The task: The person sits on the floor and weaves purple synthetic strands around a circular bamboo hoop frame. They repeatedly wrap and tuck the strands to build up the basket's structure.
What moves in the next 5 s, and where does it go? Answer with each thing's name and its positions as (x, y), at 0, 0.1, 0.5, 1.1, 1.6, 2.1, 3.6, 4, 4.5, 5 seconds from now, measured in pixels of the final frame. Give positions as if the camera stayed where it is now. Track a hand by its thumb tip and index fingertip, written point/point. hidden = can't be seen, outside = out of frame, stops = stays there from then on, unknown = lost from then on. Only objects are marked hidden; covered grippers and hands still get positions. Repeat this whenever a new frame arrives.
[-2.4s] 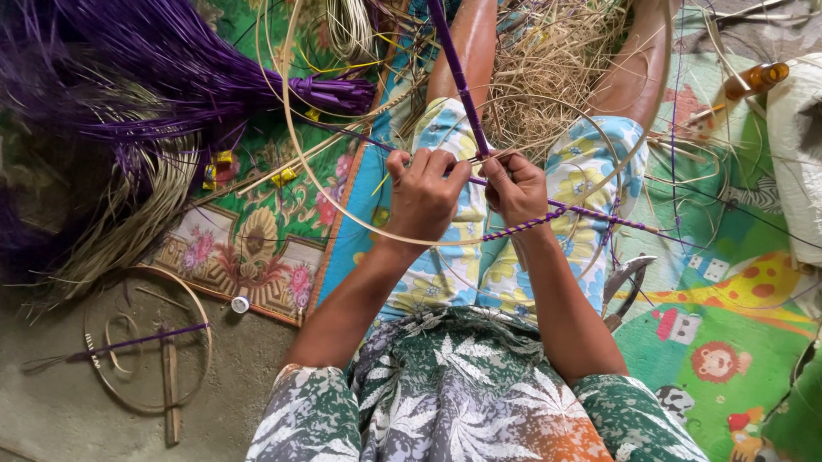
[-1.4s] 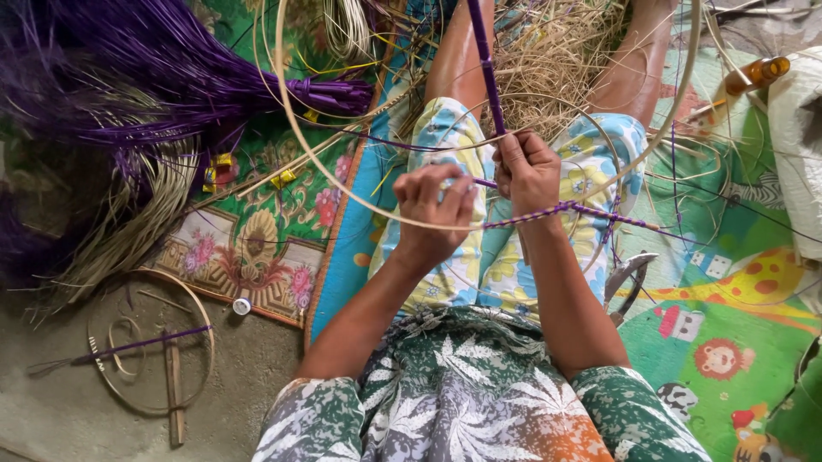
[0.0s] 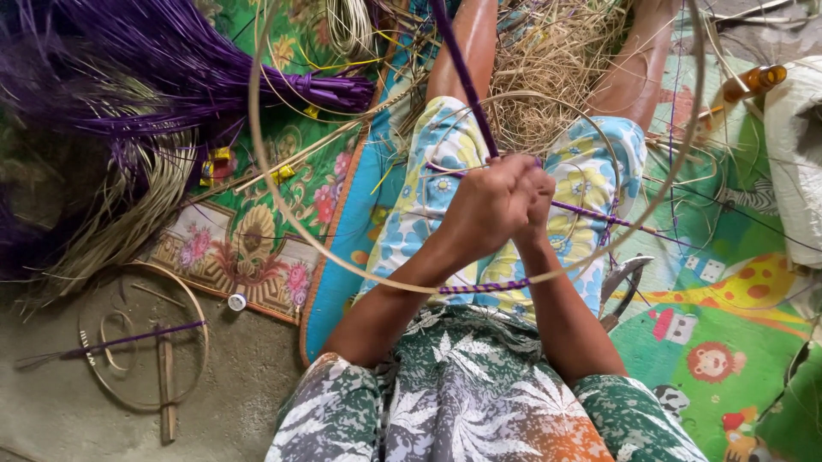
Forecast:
bamboo hoop frame with purple-wrapped crossbar: (473, 96) (477, 90) (502, 113) (453, 119) (493, 106) (518, 79) (645, 47) (751, 37) (645, 16) (617, 13)
left hand: (534, 176)/(538, 166) (539, 207)/(537, 200) (438, 148)/(440, 162) (501, 147)/(487, 161) (357, 137)/(358, 142) (471, 163)/(483, 148) (537, 183)/(530, 185) (453, 239)/(444, 232) (563, 108)/(574, 94) (570, 104)/(575, 94)
right hand: (500, 171)/(500, 178) (504, 156)/(500, 168) (520, 168)/(521, 195) (495, 192)/(509, 166) (521, 186)/(525, 171) (528, 159)/(531, 147) (597, 123)/(582, 137) (704, 78)/(715, 57) (590, 116)/(602, 90) (580, 113)/(591, 94)

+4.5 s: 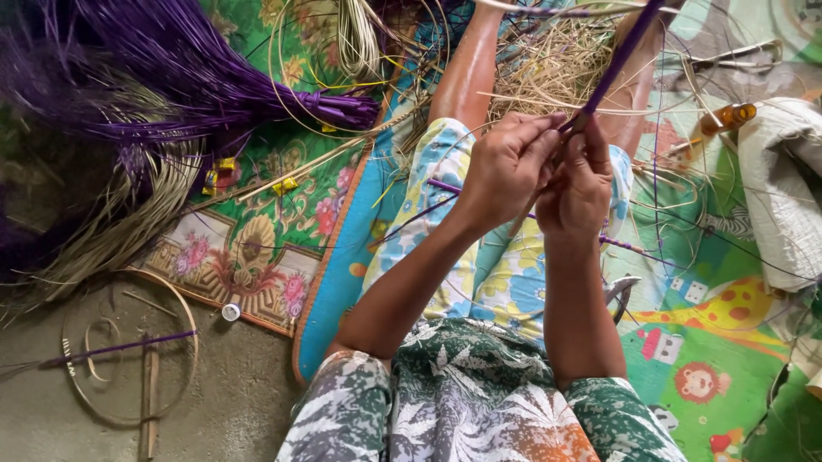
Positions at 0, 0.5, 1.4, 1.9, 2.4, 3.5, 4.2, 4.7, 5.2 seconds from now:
bamboo hoop frame with purple-wrapped crossbar: (623, 54) (599, 50) (599, 17) (579, 8) (597, 8) (588, 6) (584, 8) (608, 19) (611, 17)
left hand: (552, 131)/(561, 119) (558, 128)/(563, 119) (563, 130)/(569, 120) (547, 118)/(540, 118) (549, 127)/(541, 125) (537, 123)/(534, 120) (540, 121)/(539, 116) (549, 131)/(550, 126) (470, 160)/(472, 154)
right hand: (575, 140)/(586, 118) (567, 137)/(576, 121) (563, 140)/(573, 130) (547, 151)/(522, 156) (543, 150)/(538, 156) (535, 146)/(532, 141) (544, 146)/(534, 154) (543, 144)/(547, 141) (551, 140)/(569, 122)

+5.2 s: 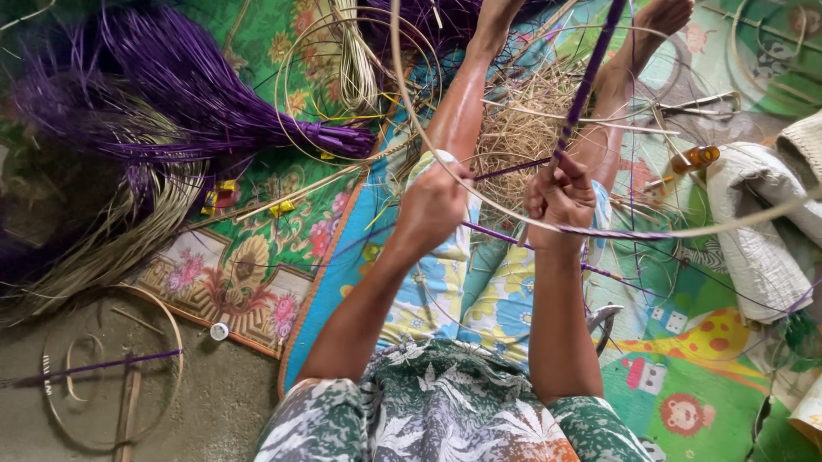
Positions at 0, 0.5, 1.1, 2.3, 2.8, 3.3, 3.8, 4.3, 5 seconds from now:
bamboo hoop frame with purple-wrapped crossbar: (593, 67) (591, 77) (566, 83) (530, 82) (538, 87) stops
left hand: (469, 186)/(471, 181) (334, 165)/(329, 152) (514, 200)/(525, 193) (483, 192)/(494, 190) (491, 192)/(504, 188) (492, 189)/(508, 185) (487, 189)/(499, 185) (506, 185)/(505, 171) (508, 176)/(505, 174)
right hand: (543, 171)/(559, 155) (546, 178)/(559, 168) (527, 199)/(538, 184) (530, 188)/(510, 199) (538, 185)/(515, 199) (554, 185)/(517, 193) (551, 186)/(518, 192) (536, 181)/(520, 193) (536, 179)/(519, 191)

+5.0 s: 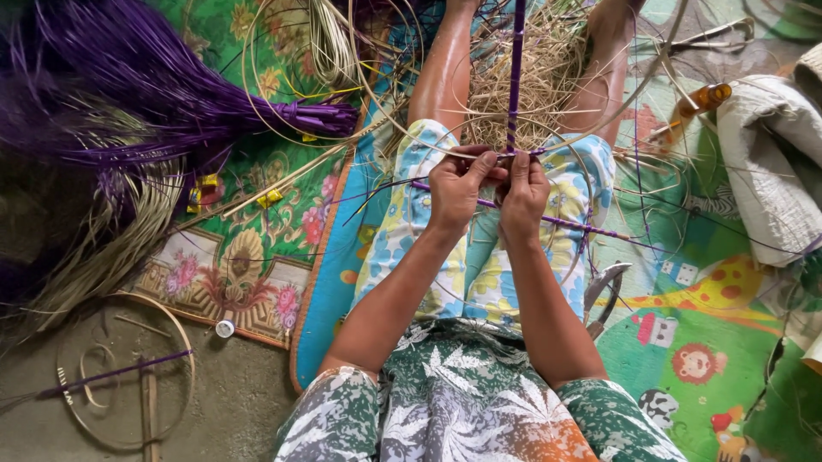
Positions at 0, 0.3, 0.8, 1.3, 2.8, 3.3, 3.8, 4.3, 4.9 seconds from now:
bamboo hoop frame with purple-wrapped crossbar: (518, 49) (518, 50) (526, 49) (492, 54) (456, 77) (553, 65) (491, 65) (506, 62) (440, 88)
left hand: (493, 153)/(490, 149) (499, 152)/(496, 149) (509, 161)/(495, 143) (495, 174)/(498, 178) (508, 182)/(507, 181) (412, 137)/(408, 134) (511, 184)/(513, 171) (509, 174)/(514, 162) (541, 188)/(539, 181)
right hand: (525, 151)/(507, 166) (529, 155)/(509, 167) (531, 149)/(514, 164) (510, 153)/(502, 164) (514, 194)/(519, 184) (545, 168)/(544, 162) (520, 177)/(521, 170) (512, 173)/(515, 161) (509, 171)/(516, 175)

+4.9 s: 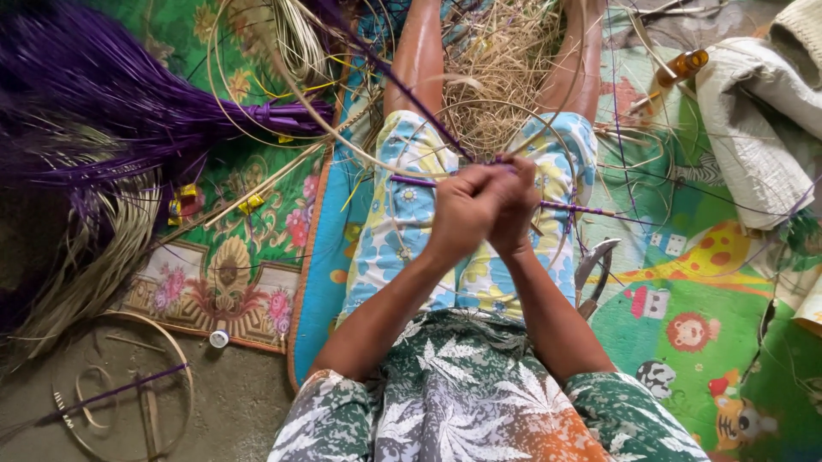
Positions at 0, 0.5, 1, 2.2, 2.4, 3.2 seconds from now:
bamboo hoop frame with purple-wrapped crossbar: (411, 83) (505, 169) (486, 197) stops
left hand: (521, 180)/(519, 172) (410, 146)/(400, 119) (391, 201)/(393, 171) (391, 207)/(394, 180) stops
right hand: (490, 163)/(497, 165) (600, 211)/(606, 202) (579, 212)/(581, 208) (571, 215)/(578, 205) stops

